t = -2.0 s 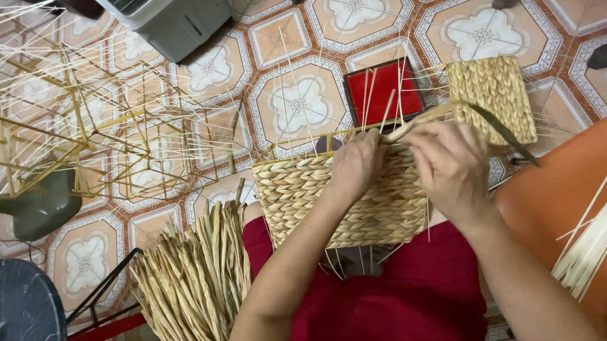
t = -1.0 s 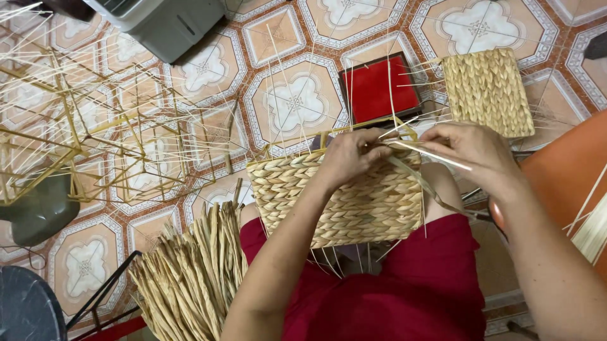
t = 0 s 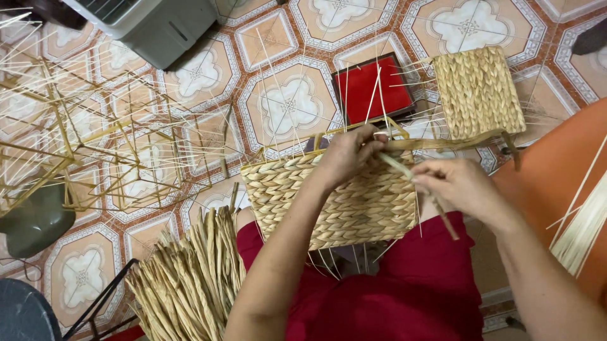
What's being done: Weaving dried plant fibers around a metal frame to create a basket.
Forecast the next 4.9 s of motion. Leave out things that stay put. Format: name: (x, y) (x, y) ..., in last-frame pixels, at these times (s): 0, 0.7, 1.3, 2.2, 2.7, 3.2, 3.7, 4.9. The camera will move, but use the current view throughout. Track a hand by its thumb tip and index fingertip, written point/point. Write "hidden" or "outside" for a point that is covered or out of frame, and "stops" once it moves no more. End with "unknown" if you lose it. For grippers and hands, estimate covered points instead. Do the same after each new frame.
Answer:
dried plant fiber strand: (441, 144) (414, 155) (415, 158) (422, 163) (462, 142) (425, 173) (415, 141) (455, 124)
dried plant fiber strand: (417, 180) (411, 85) (417, 147) hidden hidden (411, 150) (429, 132) (452, 148)
left hand: (382, 144)/(384, 144) (376, 137)/(376, 141) (387, 143)/(391, 134) (388, 144)/(389, 146) (395, 152)/(394, 144) (394, 163)/(397, 153) (390, 150)/(384, 145) (383, 134)/(380, 125)
right hand: (418, 184)/(413, 184) (398, 127)/(395, 125) (424, 149)/(431, 147) (446, 179)/(442, 167) (534, 97)/(525, 88) (407, 152)/(407, 139) (406, 149)/(398, 149) (504, 106)/(511, 108)

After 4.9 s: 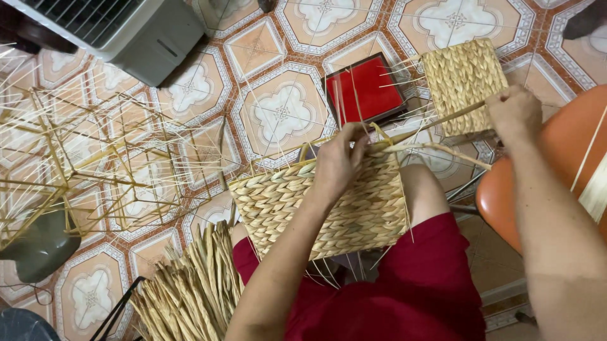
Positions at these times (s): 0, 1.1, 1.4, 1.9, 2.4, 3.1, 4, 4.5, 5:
dried plant fiber strand: (441, 120) (402, 113) (444, 115) (459, 105) (430, 144) (402, 144) (392, 145) (391, 152) (371, 148)
dried plant fiber strand: (436, 147) (440, 199) (424, 157) (375, 197) (366, 199) (374, 200) (389, 198) stops
left hand: (367, 137)/(364, 128) (413, 133)/(413, 120) (395, 154)/(405, 134) (370, 163)/(373, 158) (383, 144)/(373, 142) (381, 145)/(376, 143) (370, 133)/(384, 140) (378, 145)/(374, 152) (342, 121)/(334, 120)
right hand: (492, 98)/(500, 99) (399, 145)/(399, 132) (462, 102)/(448, 102) (480, 91)/(471, 86) (474, 106)/(466, 106) (410, 152)/(413, 156) (401, 152)/(406, 153) (399, 151)/(396, 140) (399, 153)/(396, 147)

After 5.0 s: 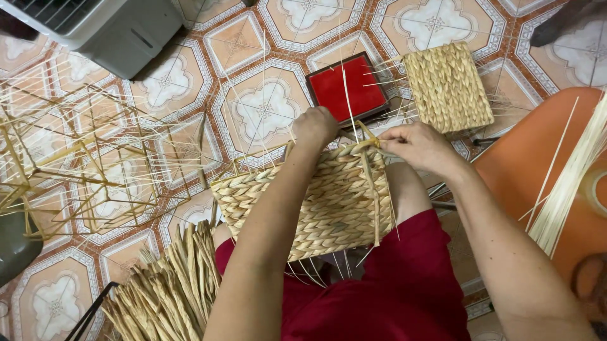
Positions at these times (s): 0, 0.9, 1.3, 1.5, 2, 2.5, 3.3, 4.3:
dried plant fiber strand: (356, 144) (332, 100) (329, 99) (324, 110) hidden hidden hidden hidden
dried plant fiber strand: (375, 194) (375, 194) (375, 194) (375, 194) (381, 190) (378, 142) (359, 138) hidden
left hand: (327, 117)/(319, 116) (324, 118)/(318, 115) (319, 121)/(328, 89) (316, 126)/(322, 107) (340, 114)/(352, 98) (364, 152)/(363, 136) (344, 155)/(348, 138) (358, 153)/(357, 140)
right hand: (384, 148)/(381, 142) (376, 141)/(375, 143) (378, 143)/(377, 142) (378, 144)/(377, 143) (369, 169)/(379, 163) (386, 141)/(387, 138) (372, 133)/(372, 128) (377, 138)/(371, 135)

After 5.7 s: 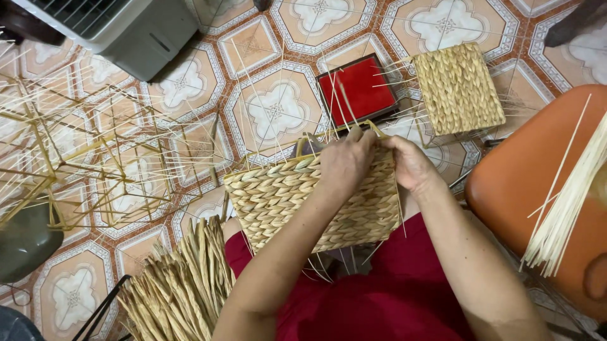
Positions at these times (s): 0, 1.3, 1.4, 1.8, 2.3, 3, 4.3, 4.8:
dried plant fiber strand: hidden (379, 134) (381, 136) (393, 137) (388, 140) (382, 152) hidden hidden
left hand: (371, 147)/(366, 141) (362, 157)/(348, 133) (363, 151)/(345, 130) (369, 165)/(354, 147) (373, 145)/(359, 145) (364, 153)/(355, 155) (354, 146)/(362, 144) (357, 149)/(362, 147)
right hand: (386, 140)/(376, 139) (389, 131)/(390, 128) (390, 136)/(390, 131) (411, 123)/(409, 120) (398, 143)/(396, 138) (389, 161)/(393, 159) (367, 155)/(373, 151) (367, 160)/(367, 152)

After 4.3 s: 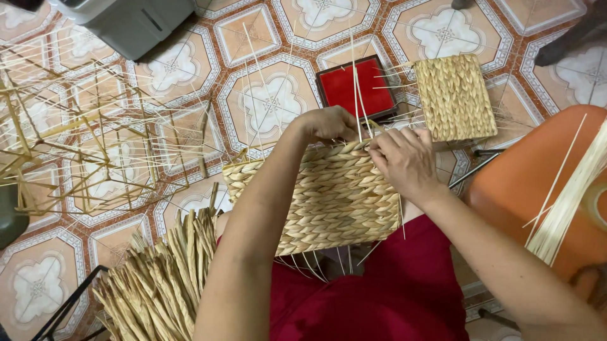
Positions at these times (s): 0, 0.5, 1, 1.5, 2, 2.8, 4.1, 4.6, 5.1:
metal basket frame with woven panel: (313, 197) (313, 197) (314, 195) (311, 199) (319, 200) (322, 196) (310, 195) (313, 195) (288, 219)
left hand: (355, 141)/(363, 139) (358, 144)/(362, 142) (336, 133)/(327, 130) (343, 146)/(350, 145) (320, 113)/(324, 106) (238, 217)/(238, 204) (235, 220)/(245, 212) (236, 224)/(218, 214) (299, 300)/(241, 232)
right hand: (370, 150)/(377, 147) (370, 156)/(371, 147) (391, 146)/(389, 129) (387, 143)/(375, 134) (363, 144)/(366, 138) (411, 121)/(413, 112) (394, 194)/(388, 184) (396, 194)/(391, 184) (330, 256)/(333, 242)

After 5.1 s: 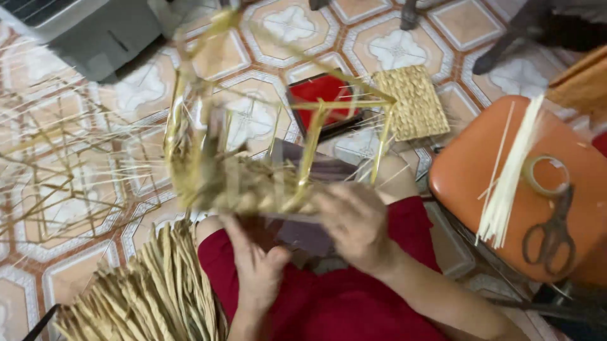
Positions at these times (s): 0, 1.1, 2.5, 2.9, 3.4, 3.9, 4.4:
metal basket frame with woven panel: (270, 161) (266, 182) (260, 169) (249, 179) (247, 167) (249, 161) (244, 159)
black-handled scissors: (555, 228) hidden hidden (315, 242) (243, 215) (235, 211) (230, 210)
left hand: (285, 240)/(226, 194) (245, 225)/(246, 217) (243, 223)/(232, 214) (160, 232)/(165, 227) (214, 211)/(210, 208) (210, 206)/(209, 203) (211, 207)/(212, 202)

